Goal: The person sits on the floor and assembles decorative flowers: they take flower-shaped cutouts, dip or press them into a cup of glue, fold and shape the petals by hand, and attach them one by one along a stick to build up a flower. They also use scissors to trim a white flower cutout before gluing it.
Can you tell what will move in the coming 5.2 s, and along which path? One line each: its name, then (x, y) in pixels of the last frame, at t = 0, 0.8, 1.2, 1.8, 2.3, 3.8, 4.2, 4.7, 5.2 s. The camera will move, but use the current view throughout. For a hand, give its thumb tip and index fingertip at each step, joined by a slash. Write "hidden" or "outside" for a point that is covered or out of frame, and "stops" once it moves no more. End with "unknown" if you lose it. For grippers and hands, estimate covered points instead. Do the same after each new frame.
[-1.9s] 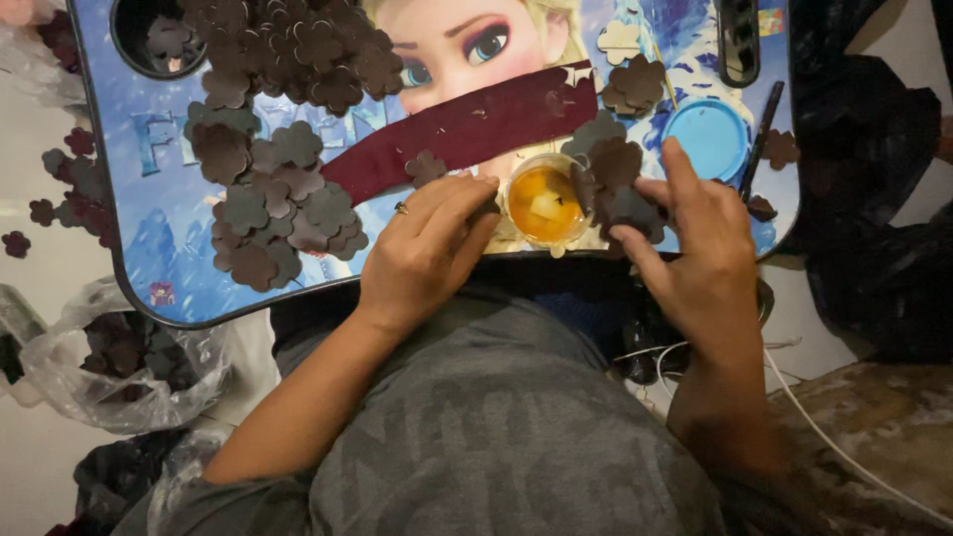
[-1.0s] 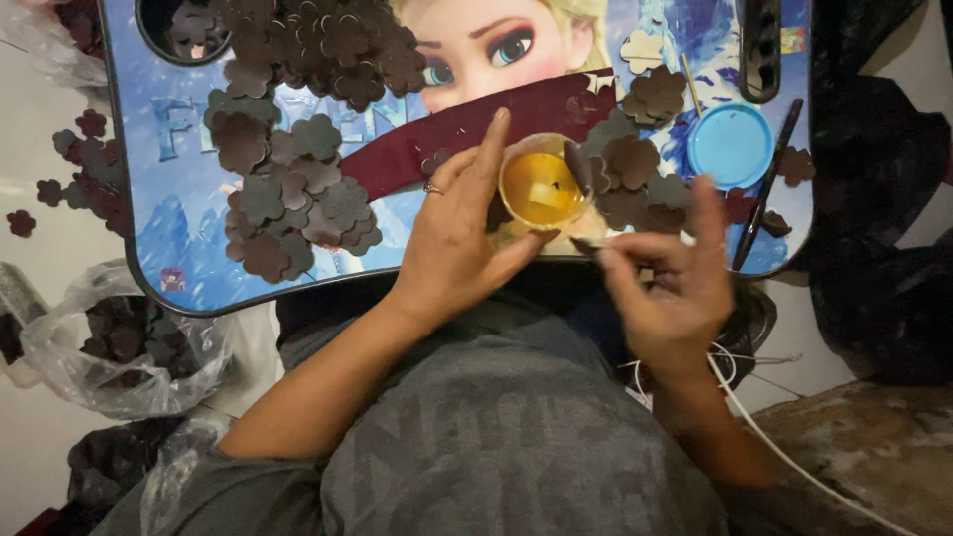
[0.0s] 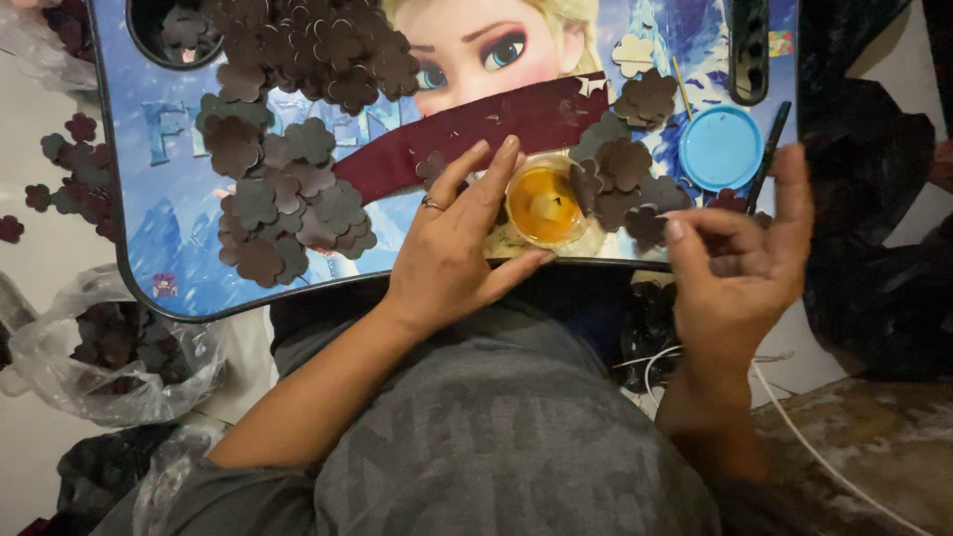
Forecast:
white flower cutout: (633, 55) (633, 55) (632, 51) (665, 57) (555, 253) (563, 266) (567, 283) (554, 284) (397, 196)
small stack of brown flower cutouts: (646, 100) (671, 102) stops
left hand: (547, 260)/(510, 145) (549, 268)/(520, 148) (562, 277)/(519, 145) (562, 278)/(517, 148) (527, 261)/(540, 241) (539, 268)/(550, 244) (545, 283)/(554, 259) (533, 290)/(554, 247) (389, 212)/(379, 171)
right hand: (670, 227)/(783, 164) (671, 116)/(760, 7) (633, 74)/outside (645, 76)/outside (575, 243)/(699, 124) (599, 269)/(697, 165) (599, 272)/(669, 168) (586, 272)/(651, 174) (905, 278)/outside

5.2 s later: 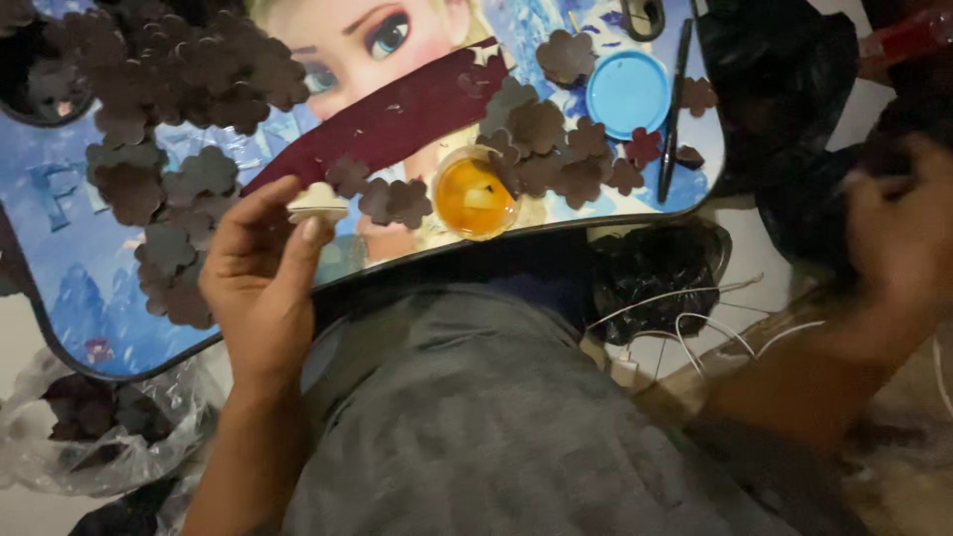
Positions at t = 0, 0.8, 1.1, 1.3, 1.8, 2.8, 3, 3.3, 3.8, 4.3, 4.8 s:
red-handled scissors: hidden hidden hidden hidden (791, 215) (705, 164) (693, 199) (587, 266) (523, 260) (528, 253) (537, 263)
white flower cutout: (317, 205) (328, 192) (348, 185) (365, 179) (357, 171) (415, 198) (416, 196) (425, 195) (442, 202) (425, 227) (408, 231)
left hand: (314, 224)/(294, 184) (324, 213)/(304, 176) (348, 204)/(331, 166) (362, 197)/(350, 159) (354, 191)/(339, 153) (388, 208)/(379, 140) (400, 213)/(376, 139) (414, 215)/(403, 169) (420, 211)/(422, 169) (473, 248)/(438, 160) (389, 189)/(425, 130)
right hand: (847, 179)/(901, 140) (649, 159)/(669, 134) (647, 160)/(665, 134) (648, 159)/(663, 130) (773, 213)/(798, 175) (676, 215)/(740, 154) (651, 231)/(654, 165) (593, 349)/(531, 225) (520, 335)/(491, 235) (522, 325)/(507, 248) (529, 328)/(498, 229)

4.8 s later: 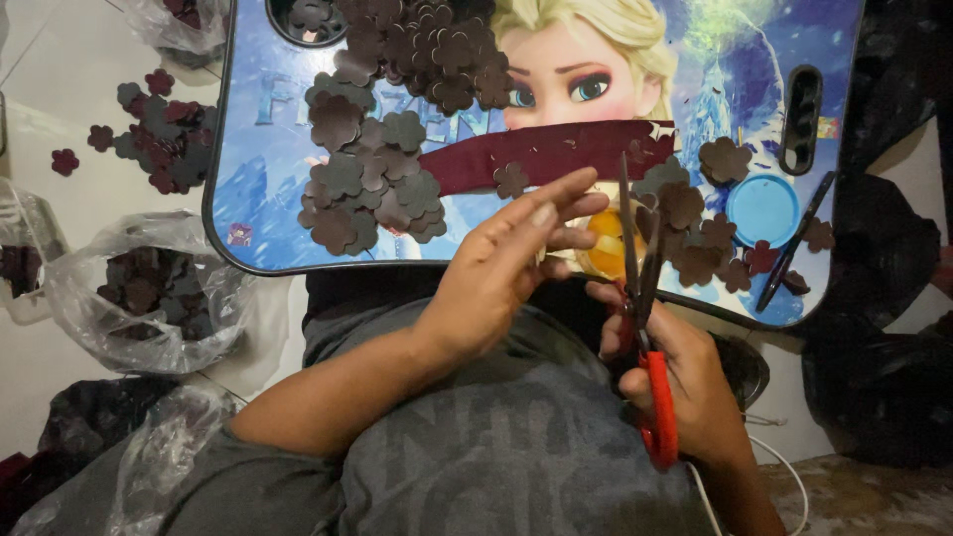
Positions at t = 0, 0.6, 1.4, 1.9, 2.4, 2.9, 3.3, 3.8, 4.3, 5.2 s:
red-handled scissors: (640, 325) (660, 330) (763, 268) (760, 275) (628, 329) (624, 322) (626, 318) stops
white flower cutout: (539, 253) (532, 243) (614, 301) (605, 277) (586, 247) (594, 250) stops
left hand: (546, 213)/(588, 179) (520, 236)/(561, 160) (608, 299)/(621, 208) (581, 293)/(601, 234) (563, 264)/(573, 211) (570, 271)/(574, 222) (570, 271)/(577, 228) stops
right hand: (630, 376)/(600, 283) (656, 389)/(614, 293) (627, 313)/(659, 244) (680, 342)/(664, 245) (636, 419)/(587, 305) (635, 400)/(580, 312) (639, 399)/(582, 307) (639, 401)/(583, 305) (638, 399)/(584, 304) (633, 393)/(586, 319)

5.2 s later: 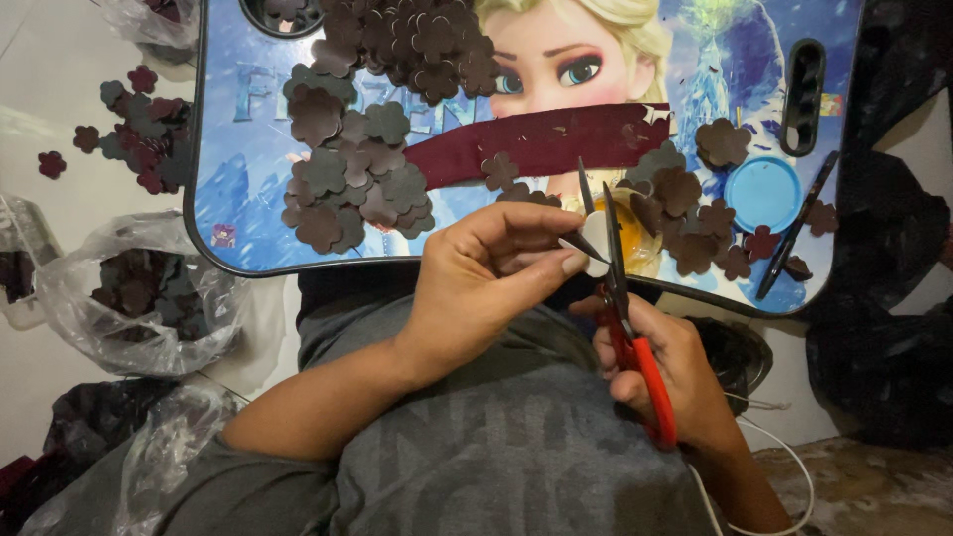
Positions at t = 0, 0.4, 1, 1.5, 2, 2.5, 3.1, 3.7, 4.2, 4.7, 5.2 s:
red-handled scissors: (619, 305) (618, 304) (617, 303) (619, 302) (841, 189) (720, 238) (719, 244) (794, 182) (722, 155) (714, 142) (712, 146)
white flower cutout: (593, 243) (592, 242) (587, 241) (585, 243) (575, 247) (605, 286) (602, 289) (555, 256) (555, 252) (545, 253) (537, 244)
left hand: (565, 262)/(572, 222) (564, 262)/(570, 220) (561, 261)/(566, 220) (560, 261)/(565, 221) (563, 260)/(577, 208) (587, 308)/(567, 172) (584, 288)/(564, 168) (535, 257)/(533, 183) (536, 255)/(522, 157) (532, 243)/(541, 230) (515, 240)/(519, 225)
right hand: (627, 386)/(581, 310) (621, 379)/(584, 316) (612, 376)/(589, 325) (604, 351)/(597, 327) (774, 236)/(807, 254) (633, 294)/(652, 251) (623, 289)/(650, 249) (763, 225)/(814, 210) (723, 203)/(782, 160) (725, 187)/(794, 134) (622, 269)/(618, 241)

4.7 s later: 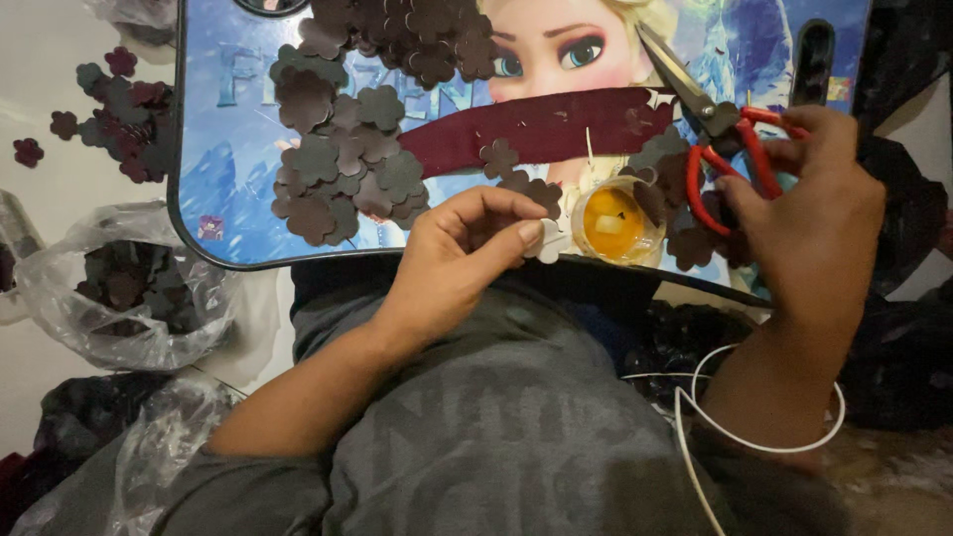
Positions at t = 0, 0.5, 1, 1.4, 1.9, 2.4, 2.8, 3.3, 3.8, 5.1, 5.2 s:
white flower cutout: (545, 240) (536, 231) (534, 222) (533, 220) (534, 217) (541, 222) (570, 255) (568, 267) (574, 275) (585, 268) (585, 268)
left hand: (531, 230)/(540, 216) (514, 226)/(517, 211) (517, 227)/(524, 187) (512, 223)/(520, 198) (511, 221)/(518, 193) (522, 229)/(525, 198) (546, 258)/(556, 224) (549, 264)/(562, 234) (551, 272)/(570, 237) (545, 298)/(578, 273) (545, 299)/(578, 272)
right hand: (729, 169)/(802, 112) (623, 255)/(620, 226) (608, 254)/(620, 219) (611, 254)/(627, 219) (627, 285)/(652, 245) (623, 327)/(641, 292) (627, 313)/(652, 249) (617, 299)/(616, 267) (620, 306)/(606, 285) (616, 303)/(612, 279) (614, 301)/(611, 277)

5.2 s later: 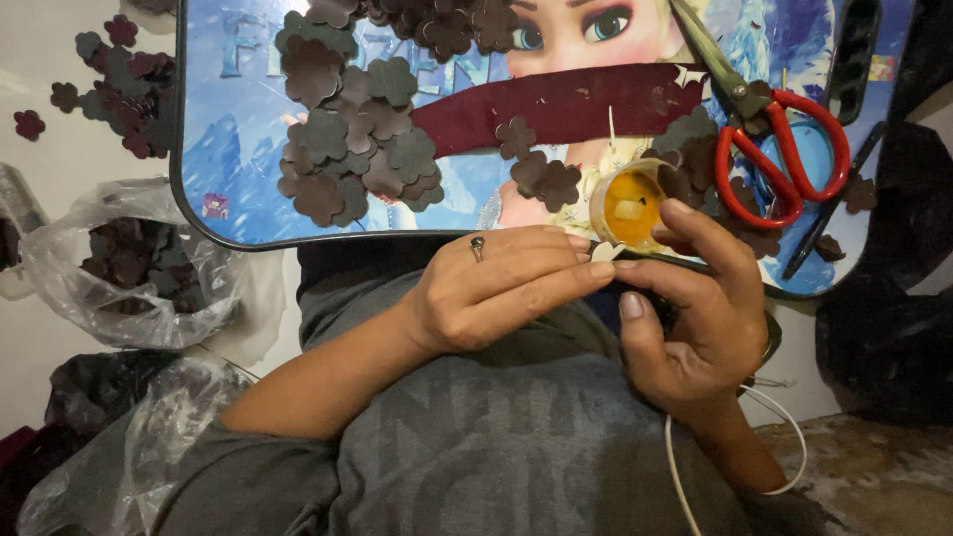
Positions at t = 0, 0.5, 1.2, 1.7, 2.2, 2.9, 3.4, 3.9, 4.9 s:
white flower cutout: (605, 255) (607, 251) (597, 249) (610, 252) (612, 277) (616, 270) (613, 269) (613, 264) (614, 252)
left hand: (562, 286)/(598, 259) (568, 283)/(602, 254) (561, 270)/(583, 237) (585, 289)/(603, 238) (590, 296)/(579, 155) (602, 282)/(595, 150) (601, 276)/(607, 168) (602, 275)/(608, 182) (591, 247)/(578, 161)
right hand: (632, 290)/(630, 265) (611, 310)/(610, 283) (631, 296)/(691, 217) (617, 274)/(672, 206) (634, 269)/(667, 194) (641, 253)/(676, 177) (639, 254)/(687, 177) (638, 251)/(691, 178) (639, 251)/(694, 173)

